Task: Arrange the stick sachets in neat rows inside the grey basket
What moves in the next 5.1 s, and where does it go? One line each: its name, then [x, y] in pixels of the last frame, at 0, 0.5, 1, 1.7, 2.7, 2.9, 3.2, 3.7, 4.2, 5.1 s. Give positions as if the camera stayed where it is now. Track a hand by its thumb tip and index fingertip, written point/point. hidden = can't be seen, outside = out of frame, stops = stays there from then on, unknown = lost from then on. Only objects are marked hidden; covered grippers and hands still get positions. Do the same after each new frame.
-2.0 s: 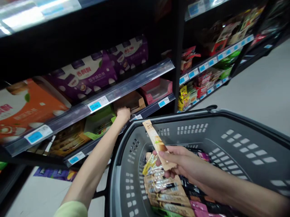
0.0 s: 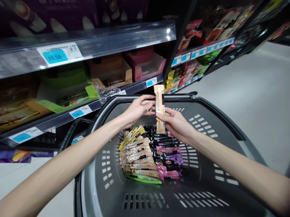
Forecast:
beige milk tea stick sachet: [160, 109] [157, 110] [156, 110] [168, 105] hidden hidden hidden hidden hidden hidden
left hand: [154, 104]/[156, 98] [157, 108]/[156, 103] [158, 107]/[153, 105] [152, 115]/[160, 112] [107, 79]/[108, 80] [114, 80]/[116, 80] [144, 120]/[142, 121] [144, 126]/[143, 126] [149, 138]/[144, 134] [150, 117]/[153, 111]
right hand: [155, 114]/[155, 109] [154, 119]/[156, 114] [155, 116]/[161, 112] [162, 106]/[160, 109] [151, 121]/[148, 121] [149, 138]/[143, 136] [147, 151]/[142, 142] [147, 151]/[144, 154] [144, 136]/[144, 141] [153, 117]/[149, 116]

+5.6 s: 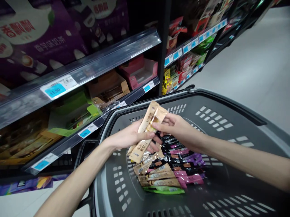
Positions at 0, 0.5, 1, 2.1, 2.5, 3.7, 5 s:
beige milk tea stick sachet: [143, 125] [141, 123] [123, 112] [138, 117] [139, 119] [143, 134] [130, 123]
beige milk tea stick sachet: [149, 134] [156, 124] [148, 115] [152, 138] [152, 138] [154, 136] [171, 133]
left hand: [160, 136]/[162, 126] [152, 123]/[156, 125] [140, 107]/[136, 109] [155, 132]/[149, 124] [153, 123]/[151, 123] [154, 125]/[158, 123] [131, 107]/[140, 110]
right hand: [153, 127]/[151, 120] [162, 110]/[161, 115] [157, 118]/[160, 114] [152, 126]/[154, 141] [153, 126]/[154, 140] [151, 128]/[150, 131] [164, 118]/[163, 125]

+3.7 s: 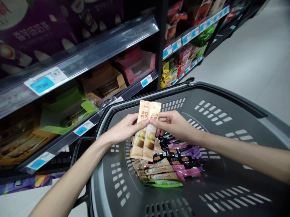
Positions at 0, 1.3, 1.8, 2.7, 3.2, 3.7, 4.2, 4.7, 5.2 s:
beige milk tea stick sachet: [140, 130] [126, 119] [143, 121] [139, 130] [154, 100] [109, 76] hidden hidden hidden
beige milk tea stick sachet: [152, 131] [169, 128] [157, 120] [149, 126] [159, 104] [115, 80] [119, 91] stops
left hand: [151, 121]/[156, 119] [127, 102]/[136, 105] [146, 114]/[145, 112] [149, 119]/[139, 111] [140, 111]/[148, 103] [112, 79]/[113, 74] [111, 94]/[109, 91] [140, 134]/[143, 129] [140, 139]/[145, 134]
right hand: [148, 123]/[148, 127] [161, 113]/[160, 120] [152, 117]/[148, 114] [144, 130]/[146, 120] [152, 111]/[153, 105] [153, 113]/[157, 115] [153, 119]/[156, 118] [159, 147]/[153, 143] [163, 154]/[156, 150]

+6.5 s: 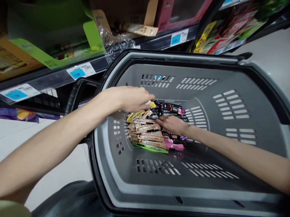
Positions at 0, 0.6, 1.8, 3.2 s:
beige milk tea stick sachet: hidden hidden [173, 84] [174, 92]
beige milk tea stick sachet: hidden hidden [150, 108] [211, 86]
left hand: [149, 108]/[153, 105] [149, 107]/[149, 105] [169, 100]/[166, 94] [171, 100]/[168, 86]
right hand: [162, 126]/[156, 122] [156, 118]/[154, 118] [173, 92]/[170, 91] [185, 98]/[182, 95]

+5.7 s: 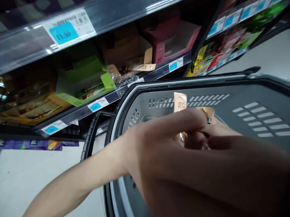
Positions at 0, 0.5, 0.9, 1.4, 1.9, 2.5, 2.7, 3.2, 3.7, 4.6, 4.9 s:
beige milk tea stick sachet: hidden hidden [179, 117] [184, 121] [181, 118] [180, 120] [179, 119] [181, 120] [176, 114] [203, 94] [208, 91]
beige milk tea stick sachet: hidden hidden hidden [218, 142] [218, 139] [217, 139] [216, 139] [216, 139] [225, 139] [281, 102] [271, 106]

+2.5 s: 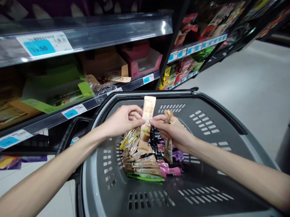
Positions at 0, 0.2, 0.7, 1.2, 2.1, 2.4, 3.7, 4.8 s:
beige milk tea stick sachet: [146, 124] [145, 123] [147, 124] [142, 119] [158, 105] [160, 103] [152, 98] [158, 100]
beige milk tea stick sachet: [169, 136] [168, 136] [168, 136] [171, 135] [192, 111] [190, 113] [203, 104] [197, 108]
left hand: [148, 123]/[145, 119] [148, 123]/[144, 118] [146, 123]/[139, 113] [149, 118]/[147, 110] [145, 116]/[146, 107] [145, 115]/[148, 107] [141, 104]/[136, 94] [139, 102]/[135, 96]
right hand: [149, 121]/[152, 123] [149, 122]/[150, 122] [149, 123]/[153, 122] [151, 115]/[154, 118] [181, 89]/[186, 99] [183, 89]/[188, 98] [185, 89]/[187, 101] [185, 89]/[186, 104]

